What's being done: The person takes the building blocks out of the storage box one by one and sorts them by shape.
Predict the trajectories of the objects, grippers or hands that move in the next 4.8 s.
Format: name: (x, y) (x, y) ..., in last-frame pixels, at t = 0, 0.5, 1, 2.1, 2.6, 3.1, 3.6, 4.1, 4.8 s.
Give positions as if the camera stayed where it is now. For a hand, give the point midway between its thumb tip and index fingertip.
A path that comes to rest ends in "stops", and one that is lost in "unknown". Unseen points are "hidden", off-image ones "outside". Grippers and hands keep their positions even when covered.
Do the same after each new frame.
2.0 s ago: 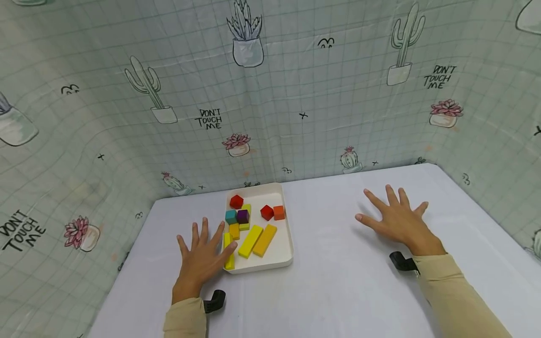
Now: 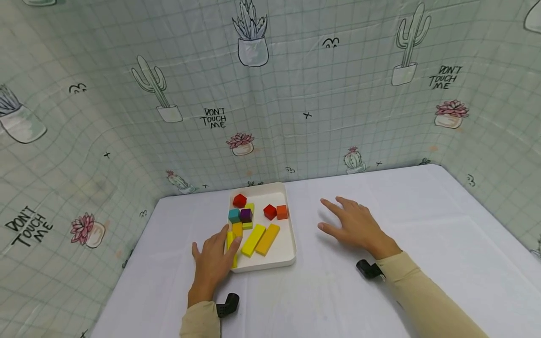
right hand: (322, 213) (308, 208) (300, 210) (278, 203) (275, 199) (277, 202) stops

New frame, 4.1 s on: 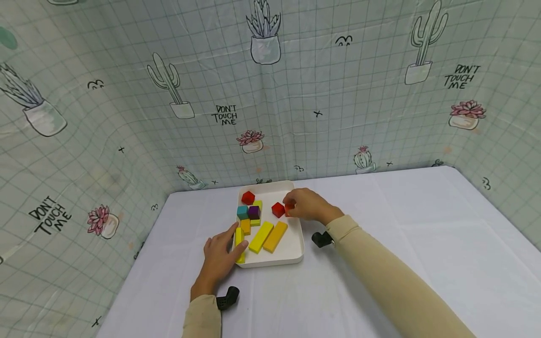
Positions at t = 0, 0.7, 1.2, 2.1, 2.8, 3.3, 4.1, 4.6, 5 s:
orange cube: (289, 208) (287, 203) (288, 203) (281, 203) (280, 198) (283, 195) (292, 195) (306, 198) (315, 203)
right hand: (287, 208) (286, 205) (287, 204) (281, 199) (281, 193) (284, 190) (292, 191) (307, 195) (316, 199)

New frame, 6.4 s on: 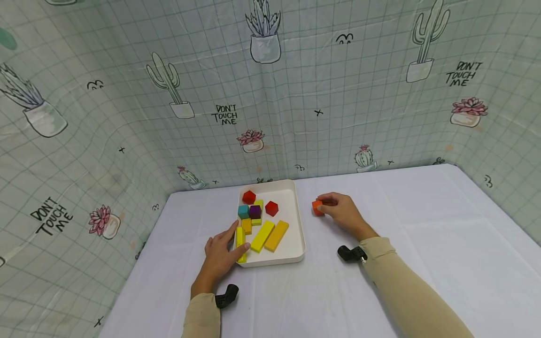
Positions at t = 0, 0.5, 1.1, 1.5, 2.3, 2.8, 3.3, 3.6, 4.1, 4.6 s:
right hand: (319, 203) (319, 204) (321, 202) (323, 193) (299, 189) (287, 192) (280, 191) (276, 193) (274, 198) (273, 202)

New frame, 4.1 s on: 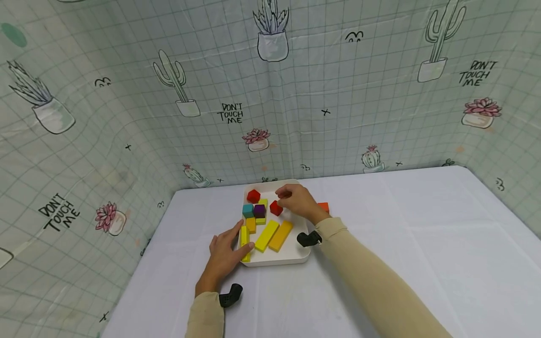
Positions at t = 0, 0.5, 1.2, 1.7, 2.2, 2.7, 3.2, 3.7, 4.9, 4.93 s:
red cube: (276, 207) (275, 208) (276, 207) (276, 205) (277, 197) (282, 195) (289, 195) (293, 198) (316, 197) (315, 197)
right hand: (279, 198) (278, 202) (278, 207) (278, 206) (279, 197) (284, 193) (290, 195) (296, 194) (318, 194) (318, 194)

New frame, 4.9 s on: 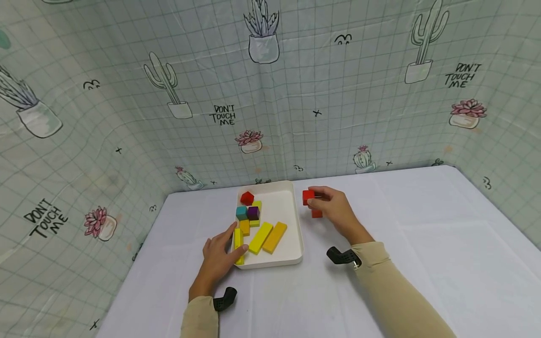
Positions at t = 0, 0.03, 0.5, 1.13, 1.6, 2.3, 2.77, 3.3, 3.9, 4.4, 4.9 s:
red cube: (309, 197) (308, 197) (316, 197) (328, 200) (330, 204) (330, 207) (327, 209) stops
right hand: (311, 195) (311, 194) (318, 193) (330, 196) (332, 200) (332, 203) (330, 205) (331, 206) (330, 206) (330, 206) (327, 194)

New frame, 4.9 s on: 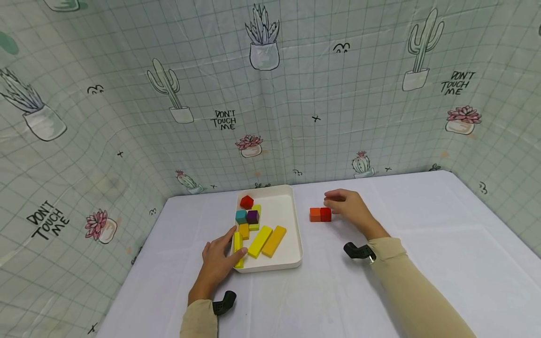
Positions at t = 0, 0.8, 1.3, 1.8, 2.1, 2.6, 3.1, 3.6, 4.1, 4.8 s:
right hand: (326, 198) (291, 200) (274, 203) (264, 202) (261, 206) (257, 212) (258, 215) (257, 214) (258, 212) (262, 207)

